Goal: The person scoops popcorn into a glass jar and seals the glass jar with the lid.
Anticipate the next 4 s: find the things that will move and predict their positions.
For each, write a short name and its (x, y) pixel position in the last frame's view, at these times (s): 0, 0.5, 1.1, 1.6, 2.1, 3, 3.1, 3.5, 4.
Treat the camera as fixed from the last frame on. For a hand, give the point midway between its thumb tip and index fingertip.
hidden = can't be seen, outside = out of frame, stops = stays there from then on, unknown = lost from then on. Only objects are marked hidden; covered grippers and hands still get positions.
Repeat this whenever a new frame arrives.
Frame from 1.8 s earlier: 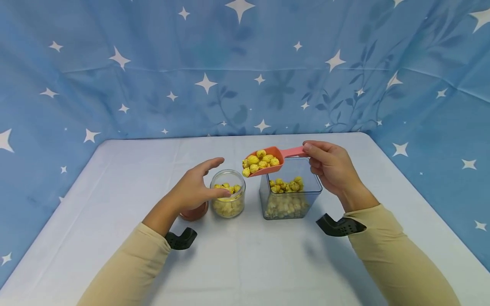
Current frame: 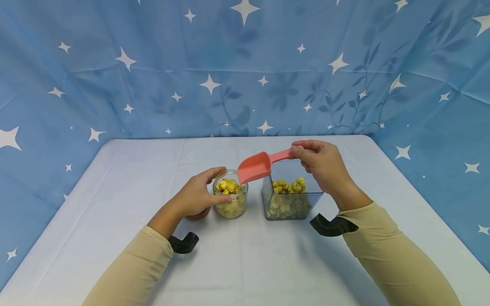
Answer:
pink plastic scoop: (261, 164) (280, 164) (299, 174) (292, 181) stops
right hand: (296, 147) (317, 149) (336, 162) (322, 169) (320, 171) (312, 155) (301, 157) (255, 166) (233, 180)

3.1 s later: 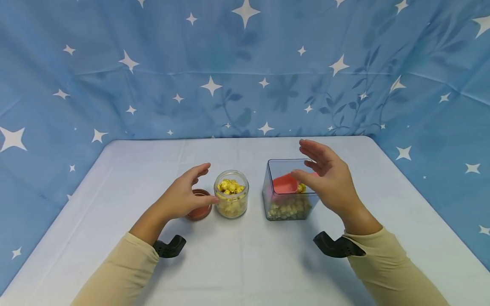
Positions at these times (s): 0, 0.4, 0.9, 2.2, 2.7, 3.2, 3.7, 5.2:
round brown jar lid: (199, 207) (199, 207) (199, 207) (194, 197) (212, 185) (230, 184) (237, 185) (231, 186)
left hand: (218, 181) (203, 183) (197, 193) (199, 191) (218, 178) (236, 176) (243, 178) (235, 176)
right hand: (301, 157) (256, 166) (234, 180) (235, 191) stops

